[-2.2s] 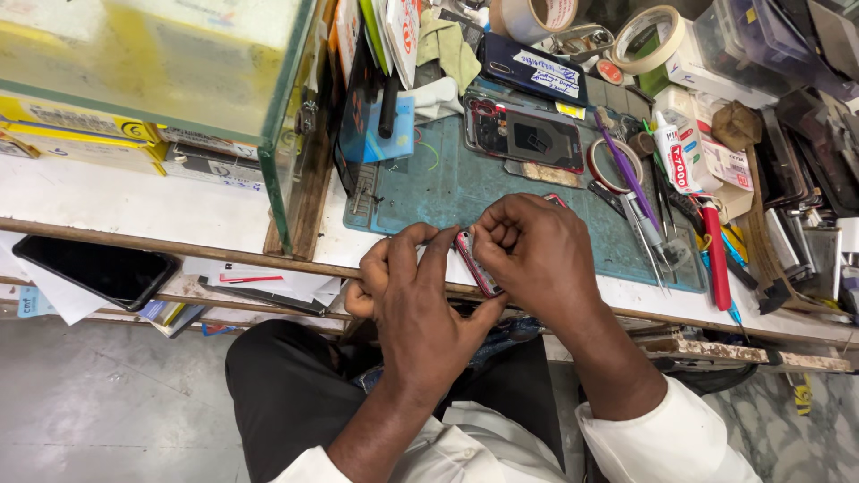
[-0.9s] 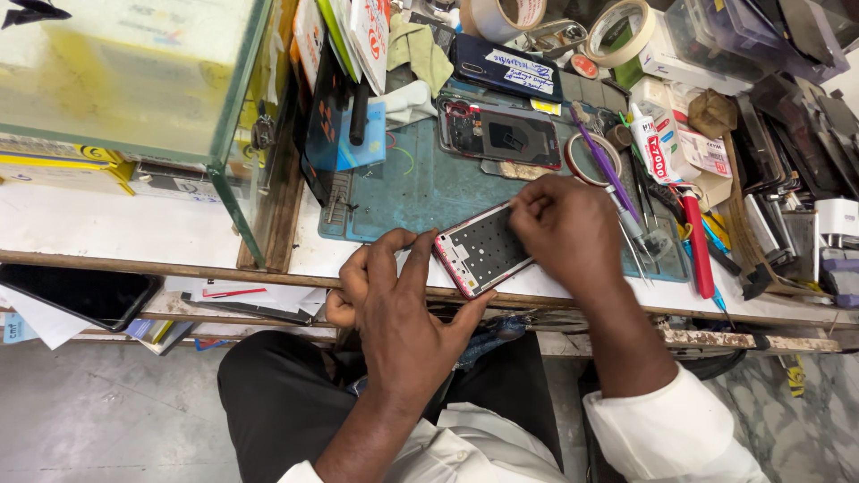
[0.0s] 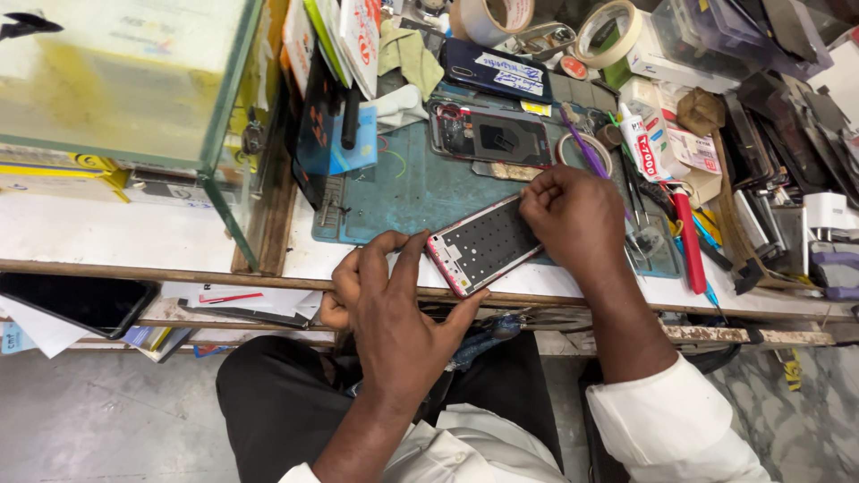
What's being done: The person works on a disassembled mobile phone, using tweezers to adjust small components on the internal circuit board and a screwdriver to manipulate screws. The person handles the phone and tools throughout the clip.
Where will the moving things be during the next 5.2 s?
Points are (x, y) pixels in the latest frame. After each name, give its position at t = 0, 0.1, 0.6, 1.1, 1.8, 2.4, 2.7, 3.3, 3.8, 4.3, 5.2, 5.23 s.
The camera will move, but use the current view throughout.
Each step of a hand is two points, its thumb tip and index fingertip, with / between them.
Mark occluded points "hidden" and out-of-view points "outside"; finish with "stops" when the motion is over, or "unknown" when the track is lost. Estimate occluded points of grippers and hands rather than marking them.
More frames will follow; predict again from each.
red-edged phone frame: (487, 244) (488, 243) (487, 243) (478, 242) (479, 244) (510, 229) (510, 229) (510, 229) (496, 215) (486, 216) (481, 223) (482, 224)
small thin metal scraper tool: hidden hidden hidden hidden hidden (533, 298) (567, 285) (625, 158) hidden hidden hidden hidden
left hand: (479, 296)/(423, 238) (482, 296)/(427, 235) (475, 289)/(422, 231) (447, 297)/(396, 234) (456, 304)/(395, 238) (542, 304)/(530, 294) (568, 276)/(559, 279) (587, 270)/(525, 178) (521, 236)/(475, 164) (507, 236)/(451, 164) (486, 252)/(433, 189) (485, 252)/(432, 189)
right hand: (523, 194)/(535, 194) (534, 189)/(546, 192) (514, 193)/(522, 190) (419, 235)/(427, 230) (473, 213)/(474, 207) (540, 298)/(536, 295) (588, 267)/(586, 264) (630, 166)/(633, 153) (564, 147)/(573, 142) (542, 148)/(550, 145) (510, 173)/(516, 170) (506, 174)/(512, 172)

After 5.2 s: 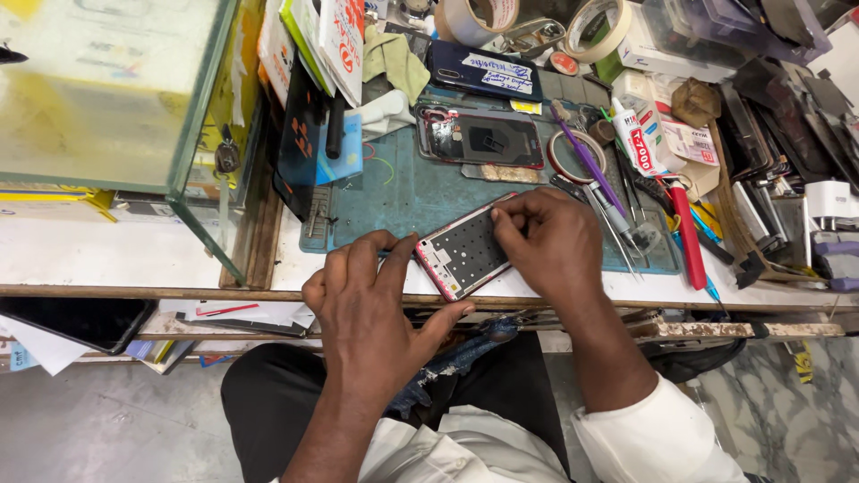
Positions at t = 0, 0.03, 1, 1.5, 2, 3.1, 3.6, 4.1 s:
red-edged phone frame: (475, 246) (476, 246) (469, 253) (478, 250) (498, 235) (507, 221) (514, 212) (513, 208)
small thin metal scraper tool: hidden hidden hidden hidden (535, 239) (544, 216) (574, 199) (564, 195)
left hand: (471, 308)/(410, 241) (470, 308)/(409, 241) (431, 333)/(374, 262) (452, 323)/(394, 252) (509, 271)/(466, 209) (539, 247)/(495, 186) (550, 236)/(518, 166) (539, 228)/(505, 165)
right hand: (495, 212)/(502, 208) (491, 214)/(498, 210) (416, 262)/(420, 251) (426, 267)/(427, 257) (504, 243)/(505, 232) (533, 220)/(530, 212) (551, 205)/(551, 197) (539, 201)/(539, 192)

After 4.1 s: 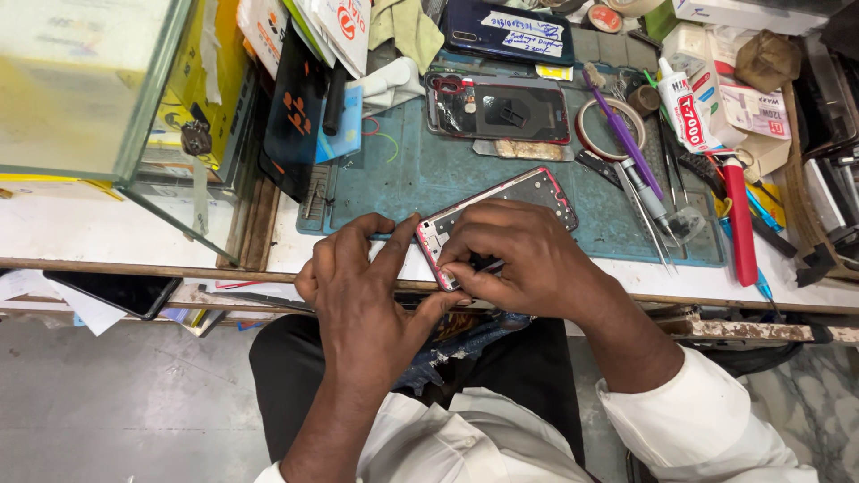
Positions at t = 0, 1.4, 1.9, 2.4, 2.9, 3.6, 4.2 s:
red-edged phone frame: (494, 227) (437, 248) (409, 247) (384, 251) (345, 262) (305, 265) (400, 301)
left hand: (460, 303)/(412, 221) (413, 325)/(354, 238) (391, 320)/(331, 236) (365, 325)/(308, 244) (336, 330)/(275, 251) (299, 338)/(236, 260) (370, 408)/(286, 315)
right hand: (449, 276)/(454, 261) (374, 258)/(381, 243) (348, 252)/(358, 240) (327, 248)/(348, 241) (354, 225)/(374, 226) (416, 194)/(431, 198) (489, 243)/(500, 244)

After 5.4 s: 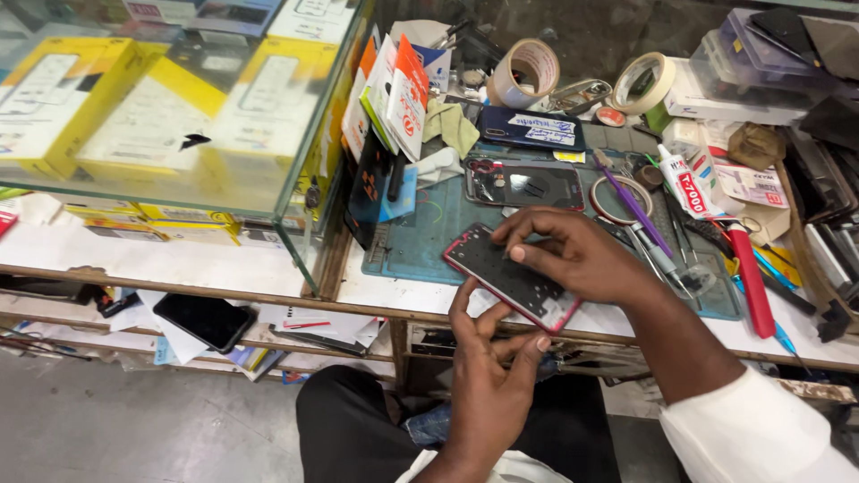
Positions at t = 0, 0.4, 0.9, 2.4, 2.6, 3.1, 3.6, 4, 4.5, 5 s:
red-edged phone frame: (513, 276) (516, 256) (522, 229) (505, 199) (486, 188) (470, 182) (473, 182) (473, 186) stops
left hand: (540, 338)/(474, 276) (588, 346)/(520, 274) (605, 317)/(569, 258) (481, 227)/(443, 194) (465, 214)/(431, 191) (449, 208)/(423, 183) (448, 206)/(425, 184) (450, 211)/(426, 191) stops
right hand: (514, 254)/(512, 253) (513, 236)/(514, 236) (505, 222)/(506, 218) (473, 210)/(474, 202) (454, 202)/(456, 194) (440, 197)/(444, 190) (441, 199)/(440, 193) (440, 204)/(442, 197) (443, 207)/(439, 199) (443, 203)/(448, 196)

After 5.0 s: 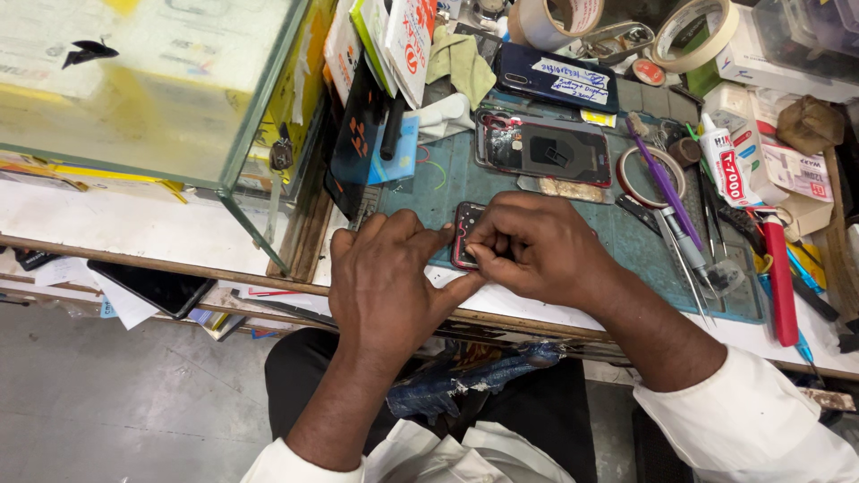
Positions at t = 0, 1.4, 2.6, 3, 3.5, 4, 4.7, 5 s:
red-edged phone frame: (525, 241) (519, 236) (532, 244) (545, 255) (554, 277) (534, 243) (530, 235) (528, 237)
left hand: (482, 278)/(444, 240) (476, 276)/(442, 228) (495, 285)/(451, 236) (504, 295)/(459, 237) (510, 313)/(459, 254) (495, 282)/(449, 230) (492, 272)/(447, 222) (492, 273)/(446, 228)
right hand: (473, 256)/(480, 244) (469, 262)/(470, 251) (512, 266)/(504, 258) (553, 220)/(556, 214) (510, 230)/(509, 215) (476, 211)/(480, 204) stops

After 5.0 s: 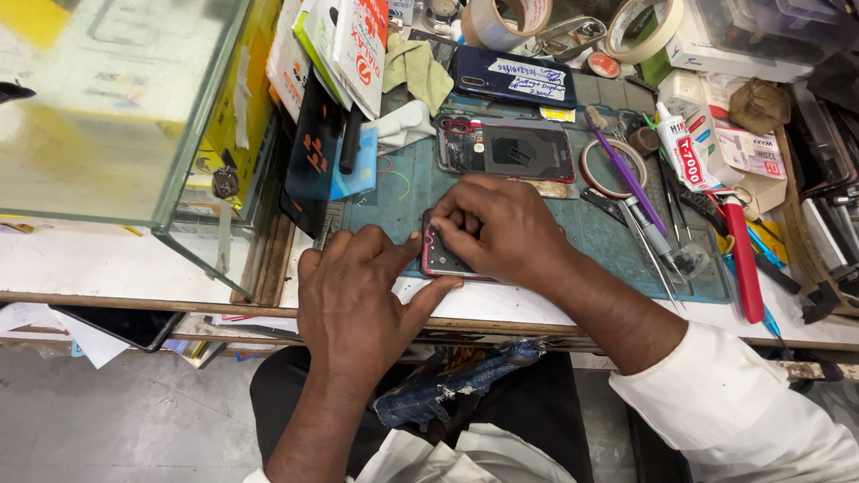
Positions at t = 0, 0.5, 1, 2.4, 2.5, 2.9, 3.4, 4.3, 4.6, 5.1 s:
red-edged phone frame: (493, 247) (486, 245) (487, 253) (491, 335) (491, 335) (465, 264) (469, 251) (496, 264) (506, 269) (510, 272)
silver metal tweezers: (650, 250) (650, 250) (650, 250) (581, 289) (517, 291) (478, 264) (462, 277) (461, 296) (475, 296) (494, 309)
left hand: (460, 285)/(413, 244) (452, 285)/(409, 249) (453, 295)/(409, 249) (445, 396)/(381, 274) (439, 396)/(387, 259) (427, 323)/(384, 214) (427, 304)/(393, 198) (444, 322)/(414, 212) (453, 324)/(421, 215) (426, 293)/(426, 256)
right hand: (439, 229)/(445, 218) (435, 231)/(441, 222) (433, 237)/(443, 227) (544, 326)/(567, 304) (486, 330)/(491, 296) (445, 273)/(445, 243) (435, 276)/(434, 252) (456, 296)/(450, 278) (471, 299)/(468, 280) (479, 322)/(483, 299)

